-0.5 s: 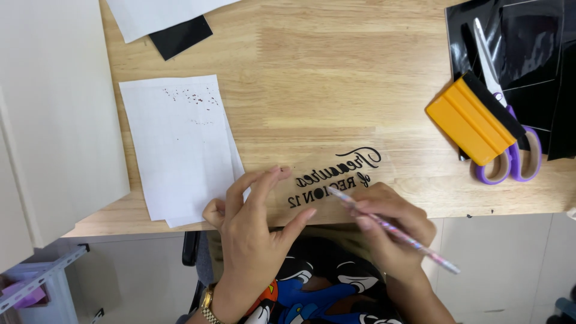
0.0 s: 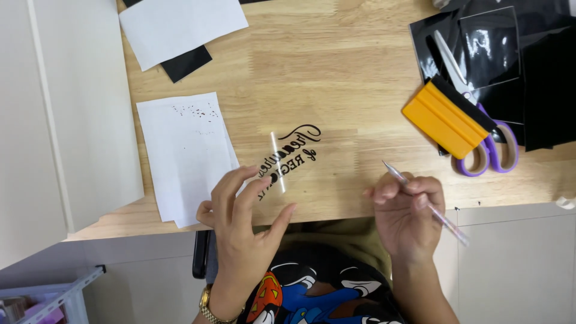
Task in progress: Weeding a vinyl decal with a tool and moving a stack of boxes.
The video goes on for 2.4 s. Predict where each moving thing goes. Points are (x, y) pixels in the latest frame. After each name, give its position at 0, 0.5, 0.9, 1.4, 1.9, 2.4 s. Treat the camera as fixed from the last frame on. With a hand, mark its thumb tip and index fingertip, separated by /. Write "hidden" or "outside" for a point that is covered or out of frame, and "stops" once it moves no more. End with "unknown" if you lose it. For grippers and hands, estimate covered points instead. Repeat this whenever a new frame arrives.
pink patterned weeding pen: (427, 203) (447, 295) (480, 322) (516, 266) (486, 251) (502, 271)
tiny black vinyl scrap: (273, 178) (382, 287) (436, 297) (479, 223) (472, 208) (467, 213)
left hand: (293, 205)/(269, 185) outside/(364, 275) outside/(411, 276) (426, 288)/(421, 236) (420, 273)/(417, 226) (350, 243)/(335, 202)
right hand: (418, 199)/(411, 191) (382, 278)/(405, 280) (424, 287)/(431, 296) (482, 229)/(491, 243) (482, 217)/(476, 232) (501, 253)/(497, 235)

